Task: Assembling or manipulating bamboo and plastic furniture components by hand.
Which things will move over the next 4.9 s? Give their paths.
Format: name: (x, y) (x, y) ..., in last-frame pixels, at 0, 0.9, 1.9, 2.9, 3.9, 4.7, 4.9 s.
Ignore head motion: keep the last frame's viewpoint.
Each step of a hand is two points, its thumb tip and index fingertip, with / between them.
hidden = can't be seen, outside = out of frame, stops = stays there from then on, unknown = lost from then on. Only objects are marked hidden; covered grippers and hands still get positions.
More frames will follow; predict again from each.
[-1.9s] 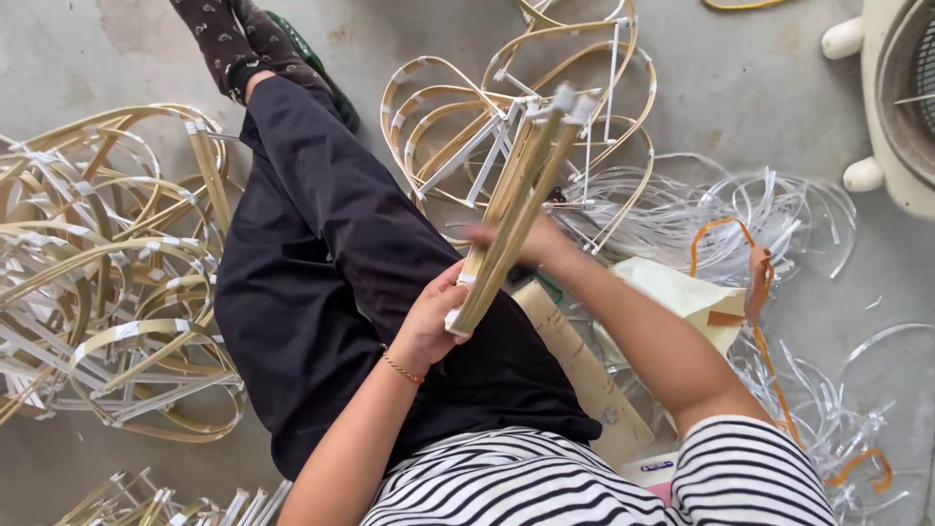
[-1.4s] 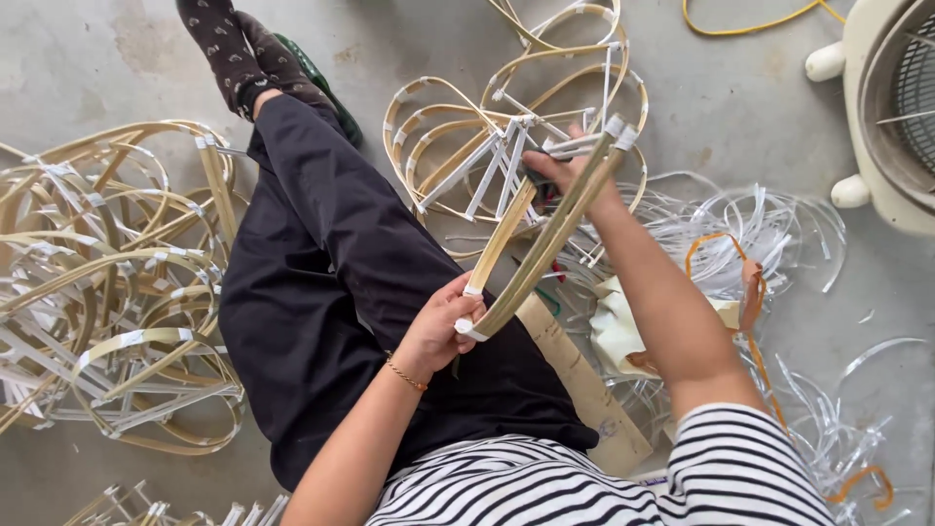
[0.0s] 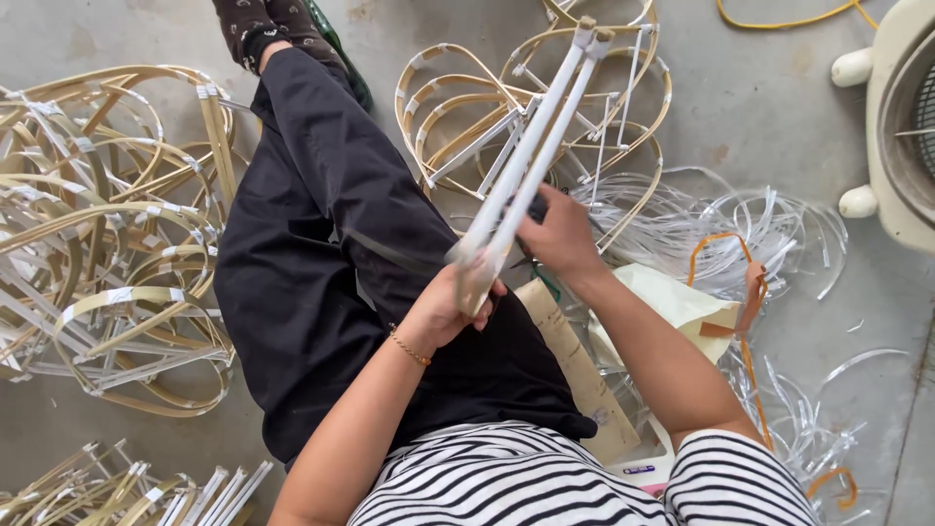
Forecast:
U-shaped bamboo frame with white crossbars: (519, 190) (515, 286) hidden hidden hidden hidden hidden
U-shaped bamboo frame with white crossbars: (465, 146) (465, 146) (469, 154) (252, 320) (385, 313) (370, 297) (370, 268)
dark gray cloth: (535, 209) (506, 247) hidden hidden hidden (608, 251) (608, 251)
left hand: (490, 270)/(502, 249) (496, 284)/(508, 267) (307, 323)/(256, 299) (249, 326)/(266, 288) (212, 374)/(149, 359) (255, 368)/(224, 350) (274, 323)/(254, 299)
right hand: (506, 221)/(508, 208) (492, 263)/(508, 215) (468, 162)/(467, 158) (381, 358)/(357, 312) (439, 288)/(433, 268) (435, 278)/(426, 265) (434, 299)/(427, 275)

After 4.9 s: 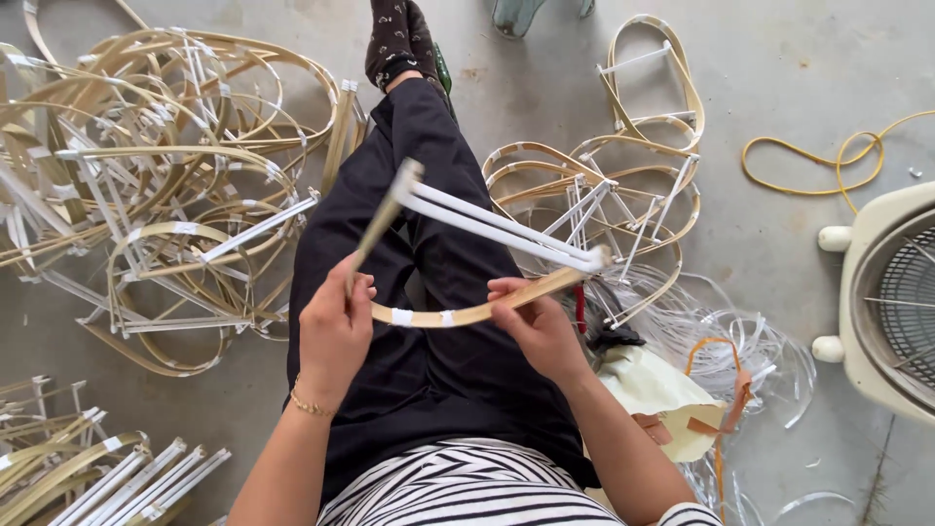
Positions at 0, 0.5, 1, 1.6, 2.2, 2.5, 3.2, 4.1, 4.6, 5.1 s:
U-shaped bamboo frame with white crossbars: (541, 197) (529, 197) (522, 160) (443, 282) (424, 318) (419, 323) (420, 330) (459, 298) (499, 282) (447, 279)
left hand: (365, 278)/(357, 251) (308, 285)/(258, 261) (385, 290)/(344, 245) (382, 302)/(388, 271) (356, 286)/(364, 263) (357, 286)/(371, 265) (360, 287)/(376, 269) (399, 405)/(382, 332) (401, 401)/(390, 343) (360, 284)/(375, 267)
right hand: (502, 304)/(497, 284) (532, 244)/(536, 231) (552, 208)/(562, 210) (618, 256)/(600, 192) (489, 358)/(483, 310) (479, 381)/(473, 329) (481, 398)/(472, 351) (533, 276)/(510, 253) (562, 260)/(547, 226) (526, 232)/(501, 220)

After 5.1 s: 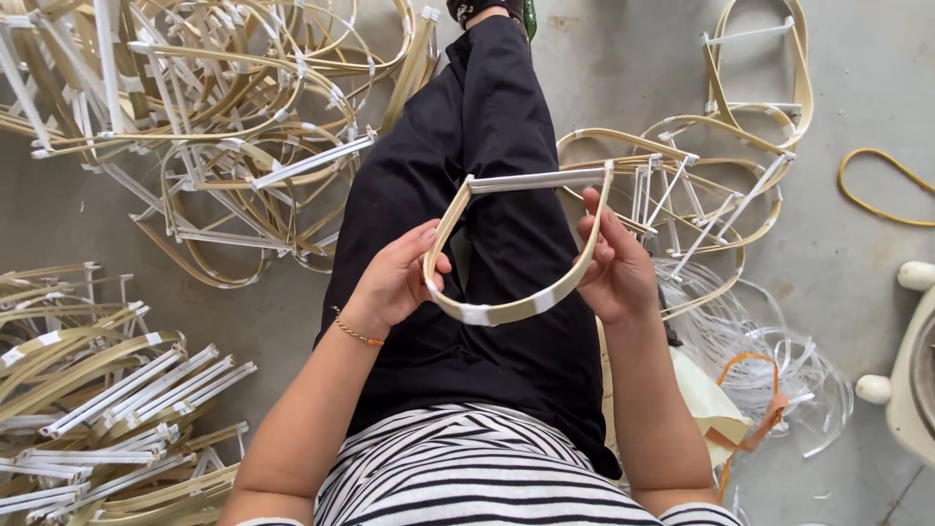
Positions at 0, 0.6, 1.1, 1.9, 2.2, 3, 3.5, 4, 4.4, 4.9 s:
U-shaped bamboo frame with white crossbars: (519, 245) (484, 238) (470, 236) hidden hidden hidden hidden hidden hidden hidden
U-shaped bamboo frame with white crossbars: hidden hidden (633, 189) (617, 182) (615, 177) (484, 250) (526, 206) (523, 249) (526, 250) (516, 225)
U-shaped bamboo frame with white crossbars: hidden hidden hidden hidden hidden hidden (336, 7) (336, 7) (350, 22) (342, 53)
left hand: (426, 232)/(441, 219) (405, 216)/(430, 210) (376, 232)/(389, 206) (589, 479)/(639, 455) outside/(576, 504) (416, 234)/(405, 212) (424, 146)/(425, 142) (410, 65)/(404, 49) (393, 79)/(389, 65) (352, 77)/(319, 46)
right hand: (612, 213)/(587, 196) (567, 297)/(544, 273) (566, 288)/(566, 250) (606, 221)/(621, 203) (618, 216)/(625, 210) (558, 308)/(560, 281) (578, 242)/(599, 197) (583, 283)/(597, 245) (578, 274)/(590, 237) (569, 231)/(571, 207)

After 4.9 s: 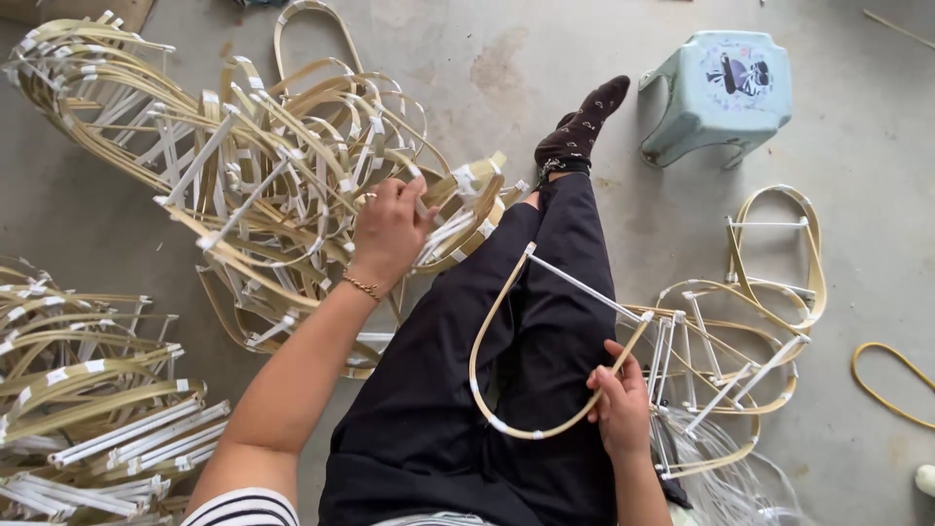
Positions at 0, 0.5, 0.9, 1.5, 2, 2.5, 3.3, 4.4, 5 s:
U-shaped bamboo frame with white crossbars: (552, 351) (562, 344) (561, 350) (600, 351) (568, 362) (575, 318) (689, 378) (673, 374) (687, 380)
U-shaped bamboo frame with white crossbars: (438, 190) (532, 310) (235, 15) hidden hidden hidden hidden hidden hidden
dark gray cloth: (689, 485) (689, 485) (689, 485) (689, 485) (689, 485) (689, 485) (672, 471) (674, 417) (663, 407)
left hand: (440, 206)/(421, 180) (475, 378)/(488, 356) (378, 135)/(355, 92) (487, 351)/(494, 328) (493, 356)/(503, 335) (537, 382)/(543, 365) (617, 425)/(619, 422) (593, 421)/(603, 418) (604, 419)/(610, 418)
right hand: (603, 370)/(607, 344) (610, 371)/(615, 349) (615, 376)/(619, 355) (625, 437)/(661, 380) (583, 479)/(637, 411) (682, 455)/(682, 446) (682, 468)/(694, 450) (674, 362)/(710, 346) (635, 396)/(633, 386)

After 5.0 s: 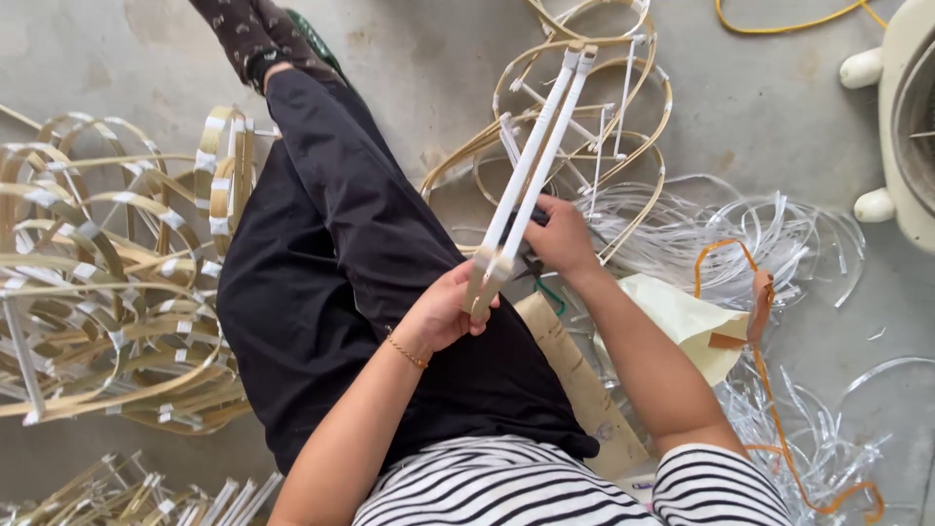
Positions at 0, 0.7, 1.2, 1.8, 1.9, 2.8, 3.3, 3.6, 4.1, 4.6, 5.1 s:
U-shaped bamboo frame with white crossbars: (526, 183) (525, 196) (457, 270) (520, 305) (505, 296) (554, 220) (552, 231) (469, 197) (429, 318) (316, 275) (138, 191)
U-shaped bamboo frame with white crossbars: hidden hidden hidden hidden hidden (487, 163) (487, 163) (487, 163) (487, 163) (487, 163) (504, 176)
dark gray cloth: (535, 219) (503, 232) (518, 268) (511, 254) (548, 261) (535, 215) (563, 176) (609, 283) hidden hidden hidden
left hand: (489, 275)/(498, 267) (494, 274)/(503, 258) (498, 278)/(504, 246) (505, 275)/(507, 246) (497, 256)/(499, 239) (493, 284)/(507, 268) (486, 295)/(502, 279) (413, 274)/(407, 247) (357, 332)/(333, 303) (214, 329)/(227, 311) (252, 326)/(231, 310)
right hand: (512, 226)/(509, 216) (495, 242)/(506, 227) (514, 247)/(513, 215) (542, 223)/(538, 199) (545, 249)/(538, 216) (540, 203)/(543, 185) (566, 177)/(575, 153) (608, 267)/(609, 226) (505, 288)/(488, 248) (488, 313)/(473, 261) (547, 215)/(565, 197)

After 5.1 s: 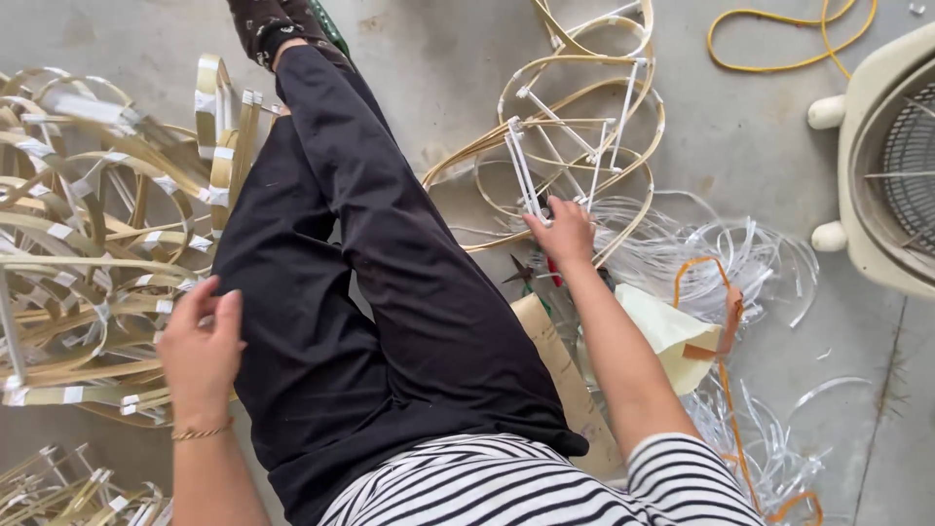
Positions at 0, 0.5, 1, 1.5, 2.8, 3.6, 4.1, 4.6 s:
U-shaped bamboo frame with white crossbars: (494, 178) (481, 181) (283, 284) (453, 284) (258, 256) hidden hidden hidden
U-shaped bamboo frame with white crossbars: hidden (487, 201) (487, 201) (487, 201) (487, 201) (507, 199) (361, 292) (462, 263)
left hand: (230, 298)/(207, 281) (346, 268)/(293, 215) (295, 289)/(313, 265) (259, 385)/(214, 359) (152, 313)/(169, 297) (289, 293)/(274, 271) (331, 278)/(340, 249) (315, 374)/(273, 325)
right hand: (532, 219)/(549, 204) (575, 210)/(584, 178) (426, 426)/(411, 385) (477, 298)/(468, 267) (499, 249)/(493, 205) (566, 218)/(571, 188) (475, 403)/(477, 340) (529, 280)/(519, 245)

